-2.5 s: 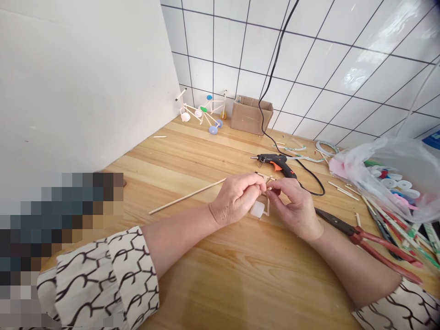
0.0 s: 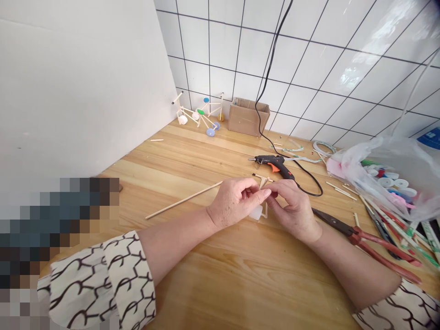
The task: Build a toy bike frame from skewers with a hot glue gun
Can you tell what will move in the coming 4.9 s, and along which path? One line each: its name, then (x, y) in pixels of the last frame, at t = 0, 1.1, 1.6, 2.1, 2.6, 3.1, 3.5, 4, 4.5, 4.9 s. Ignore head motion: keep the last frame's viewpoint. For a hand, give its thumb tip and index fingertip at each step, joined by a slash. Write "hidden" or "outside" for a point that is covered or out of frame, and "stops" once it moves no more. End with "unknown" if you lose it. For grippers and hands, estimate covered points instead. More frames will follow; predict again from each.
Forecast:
left hand: (269, 191)/(258, 201) (262, 180)/(253, 198) (254, 191)/(258, 192) (263, 195)/(268, 192) (263, 194)/(266, 194) stops

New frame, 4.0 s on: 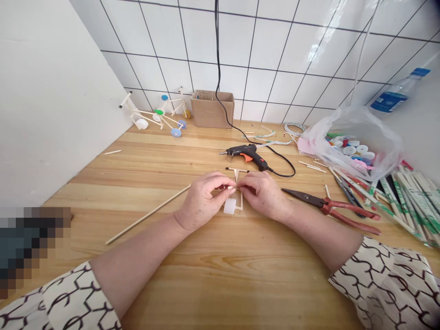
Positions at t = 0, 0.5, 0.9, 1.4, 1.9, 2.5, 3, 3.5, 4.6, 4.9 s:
right hand: (242, 187)/(236, 192) (242, 187)/(236, 190) (241, 186)/(237, 190) (240, 184)/(236, 189) (248, 172)/(253, 178) (247, 175)/(254, 179) (242, 174)/(252, 180) (245, 169)/(261, 187) (245, 185)/(243, 189) (242, 185)/(244, 188)

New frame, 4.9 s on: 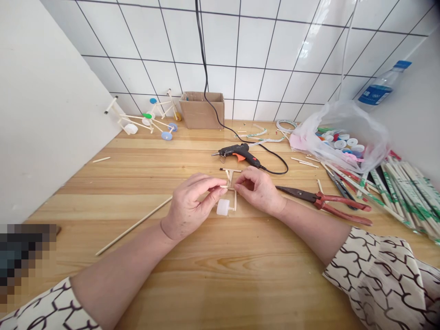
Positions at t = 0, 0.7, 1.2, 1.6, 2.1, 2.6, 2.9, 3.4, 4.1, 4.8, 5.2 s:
right hand: (235, 185)/(238, 188) (237, 187)/(236, 190) (237, 188)/(235, 191) (235, 188)/(235, 190) (234, 187)/(234, 190) (233, 186)/(234, 189) (233, 186)/(235, 190) (233, 186)/(234, 190) (240, 181)/(234, 181) stops

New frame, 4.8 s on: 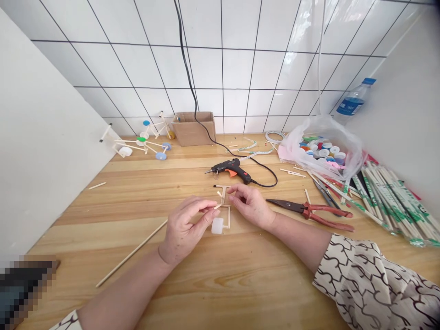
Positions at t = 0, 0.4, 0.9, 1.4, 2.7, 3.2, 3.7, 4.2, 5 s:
skewer bike frame with white cap wheel: (222, 207) (223, 206) (224, 205) (224, 205) (223, 205) (214, 202) (212, 204) (218, 204) (217, 204)
right hand: (230, 197)/(227, 195) (229, 199)/(226, 199) (229, 202)/(227, 202) (228, 202)/(227, 203) (227, 205)/(222, 206) (218, 205)/(212, 208) (216, 210)/(210, 208) (226, 208)/(219, 204) (226, 206)/(218, 202)

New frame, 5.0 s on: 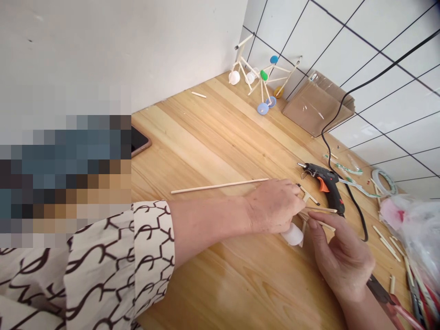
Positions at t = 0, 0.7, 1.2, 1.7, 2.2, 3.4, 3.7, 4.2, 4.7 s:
left hand: (290, 212)/(290, 214) (289, 213)/(290, 214) (290, 212)/(291, 215) (295, 216)/(293, 216) (298, 214)/(293, 216) (298, 215)/(295, 214) (298, 213)/(295, 214) (299, 213)/(292, 217) (301, 204)/(291, 205)

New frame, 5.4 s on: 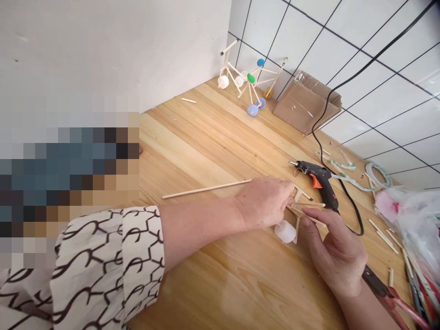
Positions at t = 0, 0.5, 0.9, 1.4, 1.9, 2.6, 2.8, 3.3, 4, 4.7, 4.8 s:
skewer bike frame with white cap wheel: (293, 209) (293, 209) (293, 209) (293, 209) (293, 210) (293, 210) (295, 225) (301, 198) (303, 214) (317, 219) (317, 219)
left hand: (290, 197)/(285, 201) (282, 202)/(285, 205) (283, 202)/(286, 205) (283, 202)/(286, 204) (283, 202)/(287, 206) (290, 202)/(292, 208) (312, 210)/(315, 213) (312, 242)/(338, 241) (303, 235)/(329, 231) (298, 229)/(331, 232) (296, 227)/(330, 230)
right hand: (305, 221)/(302, 212) (305, 220)/(301, 213) (303, 220)/(301, 212) (303, 221)/(301, 212) (305, 221)/(303, 212) (304, 219)/(300, 211) (305, 221)/(300, 214) (303, 222)/(299, 218) (320, 224)/(316, 212) (327, 222)/(319, 215) (322, 225)/(315, 221)

